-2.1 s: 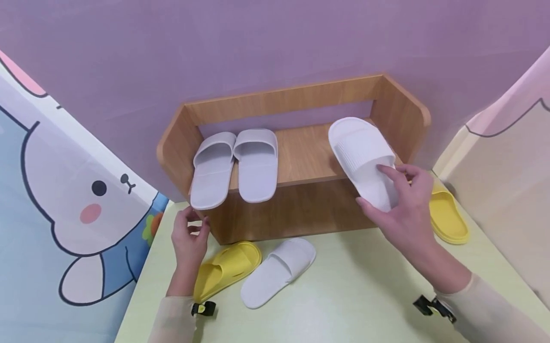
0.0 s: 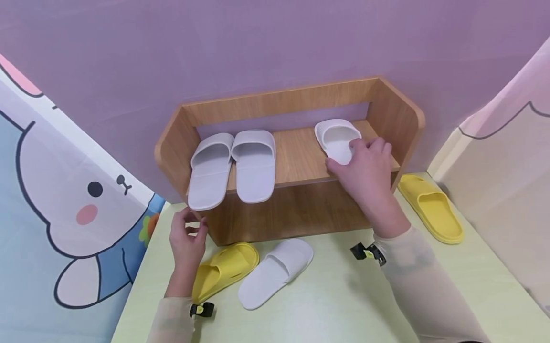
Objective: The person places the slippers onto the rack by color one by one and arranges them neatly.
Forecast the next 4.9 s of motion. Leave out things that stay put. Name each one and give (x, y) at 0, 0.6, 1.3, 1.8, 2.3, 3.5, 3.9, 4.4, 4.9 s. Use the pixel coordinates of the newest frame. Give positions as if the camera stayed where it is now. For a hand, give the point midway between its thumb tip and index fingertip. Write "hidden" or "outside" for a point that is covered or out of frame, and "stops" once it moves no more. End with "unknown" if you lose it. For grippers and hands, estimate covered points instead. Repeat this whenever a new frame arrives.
left hand: (198, 214) (198, 215) (198, 214) (198, 215) (197, 215) (197, 215) (197, 215) (197, 215) (199, 226)
right hand: (339, 153) (338, 152) (338, 148) (352, 144) (404, 173) (391, 191) stops

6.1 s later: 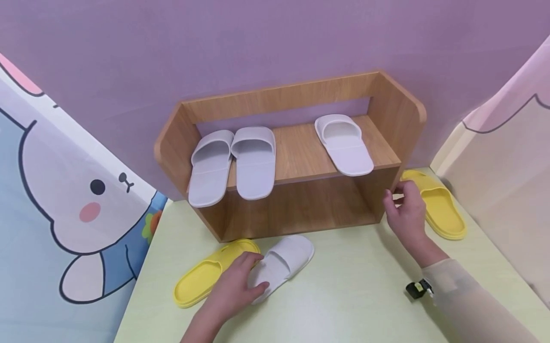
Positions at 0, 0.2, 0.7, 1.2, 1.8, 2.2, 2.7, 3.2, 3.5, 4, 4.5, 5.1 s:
white slipper: (278, 269) (278, 269) (279, 269) (286, 272) (290, 272) (292, 268) (295, 262) (300, 253) (305, 251) (297, 231) (292, 208) (292, 193)
left hand: (263, 272) (268, 270) (271, 270) (275, 279) (277, 279) (276, 275) (278, 272) (285, 267) (286, 266) (280, 252) (276, 229) (278, 210)

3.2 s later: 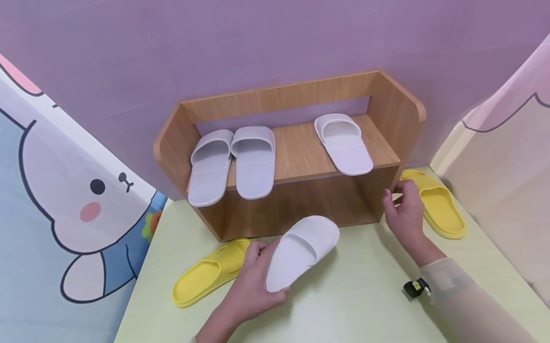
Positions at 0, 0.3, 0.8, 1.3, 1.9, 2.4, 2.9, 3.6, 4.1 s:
white slipper: (300, 252) (305, 251) (297, 230) (292, 208) (292, 192) (289, 175) (288, 166) (297, 159) (301, 163)
left hand: (284, 266) (286, 265) (279, 251) (276, 229) (277, 209) (277, 189) (277, 177) (297, 172) (303, 186)

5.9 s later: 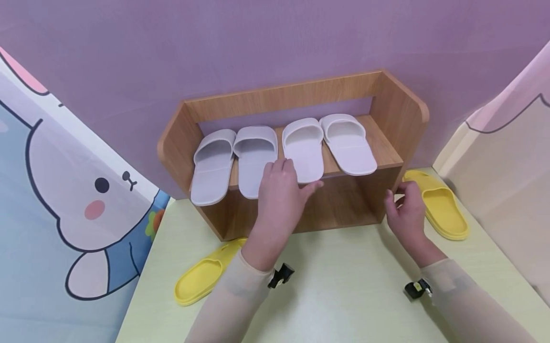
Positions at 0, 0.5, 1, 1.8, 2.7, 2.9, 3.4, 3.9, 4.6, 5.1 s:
yellow slipper: (215, 270) (215, 270) (215, 270) (215, 270) (216, 269) (216, 270) (217, 269) (224, 256) (231, 236) (235, 230)
left hand: (306, 175) (305, 176) (265, 217) (208, 259) (207, 276) (208, 277) (209, 279) (217, 269) (229, 249) (236, 240)

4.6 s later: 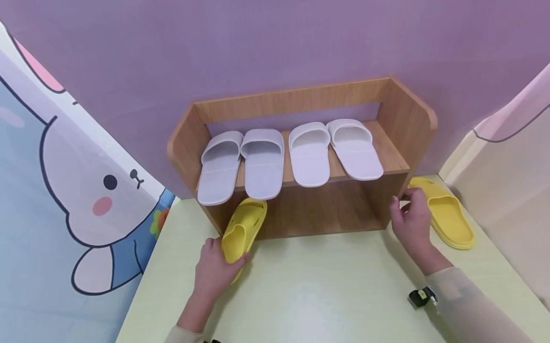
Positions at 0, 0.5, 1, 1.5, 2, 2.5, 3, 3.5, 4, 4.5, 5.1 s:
yellow slipper: (242, 233) (246, 227) (251, 222) (253, 216) (252, 212) (253, 212) (254, 213) (254, 214) (253, 215) (253, 223) (253, 223)
left hand: (233, 249) (240, 241) (248, 234) (251, 225) (251, 221) (251, 222) (252, 224) (252, 225) (252, 225) (243, 227) (213, 231)

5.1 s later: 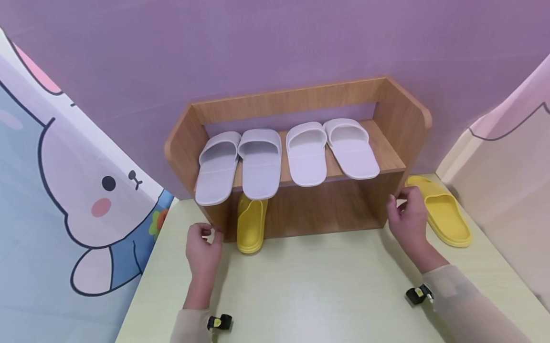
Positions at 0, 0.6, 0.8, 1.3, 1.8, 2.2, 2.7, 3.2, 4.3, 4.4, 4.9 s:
yellow slipper: (438, 211) (438, 211) (438, 211) (438, 211) (438, 211) (435, 205) (434, 206) (434, 206) (426, 205) (426, 204) (434, 194)
right hand: (394, 196) (395, 196) (394, 195) (395, 200) (409, 206) (441, 210) (447, 212) (445, 214) (436, 211) (436, 211) (442, 206)

